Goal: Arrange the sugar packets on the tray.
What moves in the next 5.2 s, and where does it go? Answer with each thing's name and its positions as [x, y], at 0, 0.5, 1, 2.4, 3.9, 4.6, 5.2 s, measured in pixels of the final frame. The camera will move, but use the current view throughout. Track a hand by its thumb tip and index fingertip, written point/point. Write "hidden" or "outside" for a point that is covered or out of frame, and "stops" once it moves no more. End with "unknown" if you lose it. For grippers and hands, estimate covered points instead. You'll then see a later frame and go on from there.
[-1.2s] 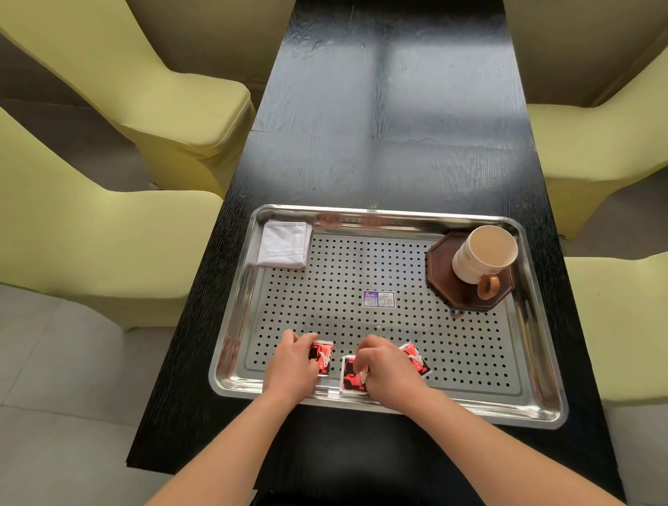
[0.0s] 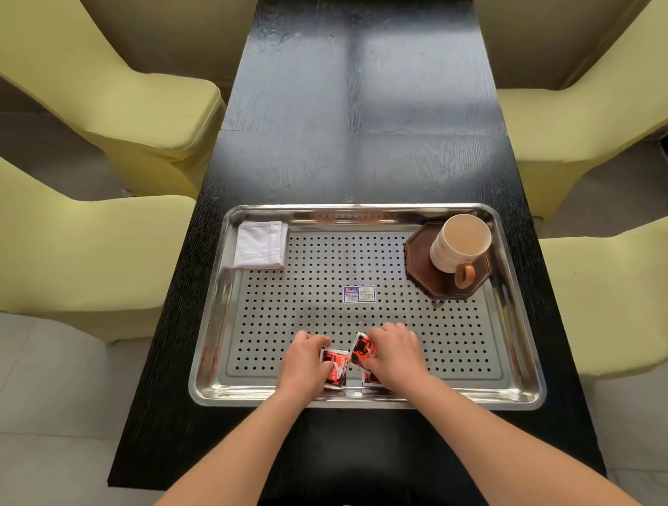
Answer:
red and black sugar packet: [334, 366] [334, 367] [335, 369] [359, 365] [333, 369] stops
red and black sugar packet: [364, 352] [379, 367] [380, 366] [399, 355] [357, 370] stops
left hand: [330, 358]/[329, 336] [332, 359]/[329, 338] [334, 360]/[331, 338] [353, 370]/[354, 334] [324, 365]/[324, 341] [325, 367]/[328, 348] [325, 367]/[329, 346]
right hand: [360, 354]/[364, 339] [386, 348]/[375, 340] [398, 356]/[392, 338] [416, 337]/[405, 332] [358, 371]/[366, 352] [359, 369]/[364, 339] [392, 363]/[389, 339]

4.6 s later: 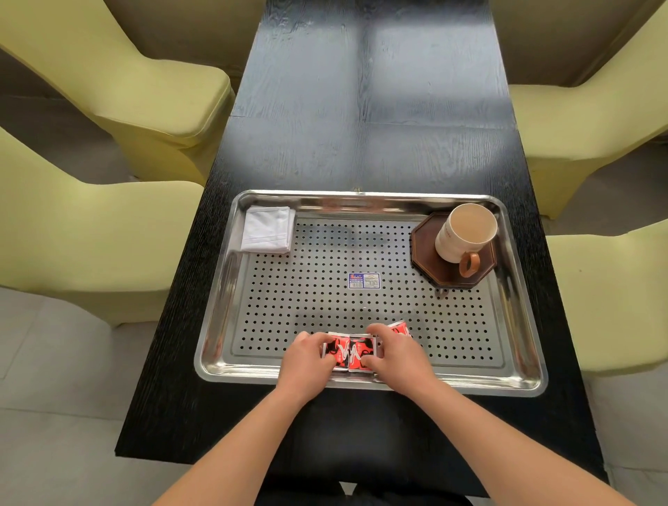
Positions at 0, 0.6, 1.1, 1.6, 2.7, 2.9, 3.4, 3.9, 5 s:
red and black sugar packet: [397, 335] [400, 350] [391, 352] [387, 353] stops
left hand: [329, 349]/[332, 331] [329, 349]/[333, 330] [329, 349]/[332, 332] [330, 350]/[332, 332] [330, 350]/[332, 334] [325, 350]/[327, 332] [333, 349]/[333, 332] [332, 349]/[332, 332] [339, 354]/[348, 330]
right hand: [363, 352]/[367, 325] [394, 349]/[393, 326] [391, 351]/[394, 329] [385, 353]/[384, 329] [390, 346]/[387, 326] [392, 347]/[388, 327] [382, 360]/[376, 361] [389, 355]/[382, 355] [383, 351]/[376, 358]

